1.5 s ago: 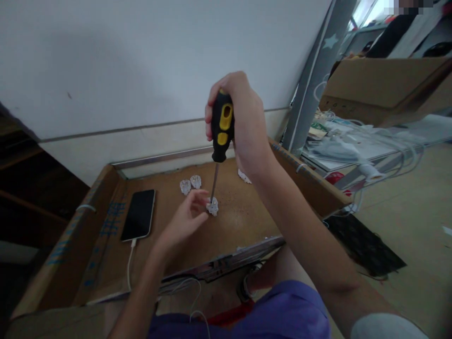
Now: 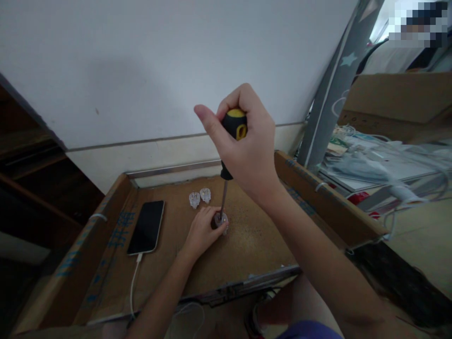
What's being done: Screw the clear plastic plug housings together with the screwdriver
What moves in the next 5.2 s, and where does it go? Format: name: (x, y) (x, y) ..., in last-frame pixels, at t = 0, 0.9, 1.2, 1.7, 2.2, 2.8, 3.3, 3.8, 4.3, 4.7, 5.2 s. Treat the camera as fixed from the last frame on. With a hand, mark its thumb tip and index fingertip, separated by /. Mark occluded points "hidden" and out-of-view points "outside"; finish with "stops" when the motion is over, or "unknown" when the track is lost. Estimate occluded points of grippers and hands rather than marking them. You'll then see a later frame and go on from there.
black and yellow screwdriver: (228, 166) (245, 171) (228, 150) (245, 164) (249, 163) (244, 165) (237, 167) (239, 169) stops
right hand: (198, 106)/(222, 120) (241, 83)/(244, 127) (203, 131)/(221, 119) (220, 121)/(251, 131) (252, 108)/(255, 117) (249, 110)/(250, 120) (229, 123)/(231, 127) (234, 126)/(234, 131) (233, 131)/(234, 132) (235, 133)/(232, 136) (233, 132)/(233, 137)

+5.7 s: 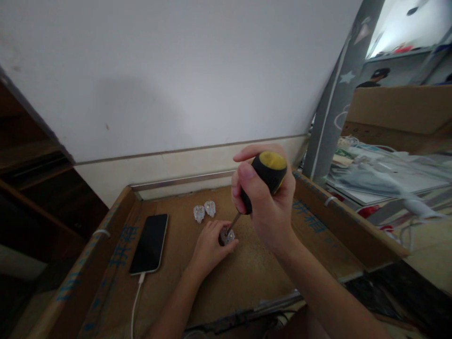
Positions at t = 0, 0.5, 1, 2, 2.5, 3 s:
black and yellow screwdriver: (248, 199) (237, 186) (233, 185) (247, 197) (265, 191) (330, 198)
left hand: (235, 241)/(232, 224) (235, 242)/(232, 227) (235, 242)/(231, 228) (234, 242)/(231, 228) (226, 231)/(227, 222) (215, 228)/(216, 220)
right hand: (239, 164)/(239, 165) (228, 142)/(234, 126) (198, 144)/(224, 149) (271, 127)/(246, 158) (335, 91)/(278, 142) outside/(387, 168)

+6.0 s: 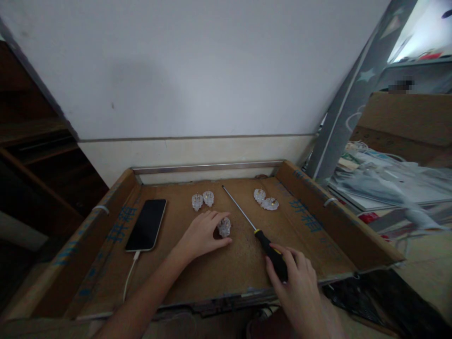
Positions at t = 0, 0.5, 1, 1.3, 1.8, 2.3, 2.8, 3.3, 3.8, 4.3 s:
black and yellow screwdriver: (260, 237) (266, 226) stops
clear plastic plug cover: (225, 225) (222, 224) (226, 226) (235, 212) (229, 208) (234, 207) (232, 207) (230, 209) (228, 214) (228, 215)
brass plug pin: hidden hidden hidden hidden hidden hidden hidden (208, 202) (223, 210) (224, 212)
left hand: (230, 240)/(231, 215) (226, 240)/(226, 207) (234, 245)/(224, 205) (225, 225)/(220, 204) (211, 211)/(209, 201) (220, 212)/(221, 208) (221, 213)/(222, 211) (210, 201)/(212, 198) (220, 210)/(224, 208) (221, 211)/(225, 210)
right hand: (268, 259)/(271, 246) (222, 228)/(222, 218) (224, 223)/(224, 219) (231, 209)/(230, 202) (225, 210)/(225, 200) (235, 201)/(230, 197) (234, 201)/(232, 197) (229, 203)/(229, 200) (225, 205)/(223, 203) (226, 205)/(223, 205)

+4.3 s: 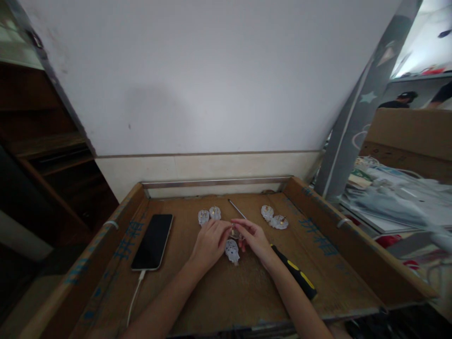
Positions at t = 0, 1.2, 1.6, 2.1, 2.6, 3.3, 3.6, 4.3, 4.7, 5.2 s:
clear plastic plug cover: (236, 234) (245, 221) (244, 222) (241, 225) (238, 229) (238, 230) (238, 229) (240, 225) stops
brass plug pin: hidden (233, 234) (230, 228) (228, 220) (233, 224) hidden hidden (233, 223) (224, 230) (226, 223)
left hand: (229, 230)/(233, 229) (230, 230)/(237, 227) (229, 229)/(231, 228) (225, 221)/(230, 215) (232, 224)/(235, 220) (231, 226)/(237, 222) (232, 227)/(238, 223) (226, 222)/(232, 212) (221, 229)/(225, 227) (220, 225)/(223, 224)
right hand: (233, 223)/(230, 222) (246, 215)/(245, 210) (245, 215)/(244, 211) (239, 220)/(237, 215) (238, 221)/(234, 216) (239, 222)/(233, 214) (239, 221)/(233, 214) (241, 220)/(237, 213) stops

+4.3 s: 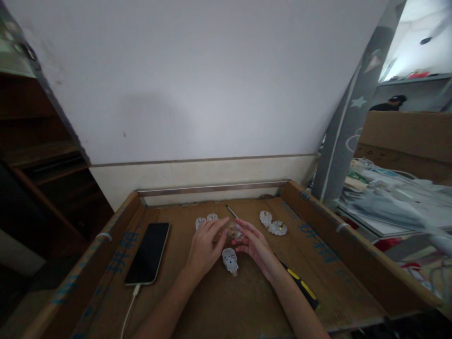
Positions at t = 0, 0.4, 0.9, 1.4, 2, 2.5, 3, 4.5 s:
brass plug pin: (230, 232) (222, 238) (224, 232) (229, 234) (227, 230) (229, 229) hidden hidden
left hand: (223, 231)/(229, 220) (219, 237)/(223, 235) (218, 233)/(221, 232) (229, 236)/(232, 235) (224, 232)/(226, 233) (224, 233)/(228, 231) (227, 234)/(230, 228) (237, 280)/(231, 248)
right hand: (238, 228)/(235, 220) (239, 227)/(236, 220) (237, 227)/(236, 221) (234, 231)/(232, 221) (231, 236)/(230, 223) (233, 234)/(234, 222) (230, 238)/(231, 225) (247, 223)/(239, 223)

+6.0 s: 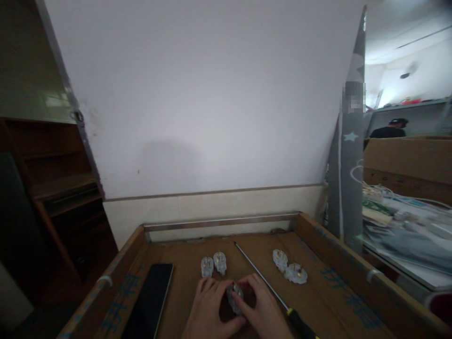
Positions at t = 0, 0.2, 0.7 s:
left hand: (242, 320)/(238, 285) (240, 318)/(239, 287) (236, 311)/(238, 287)

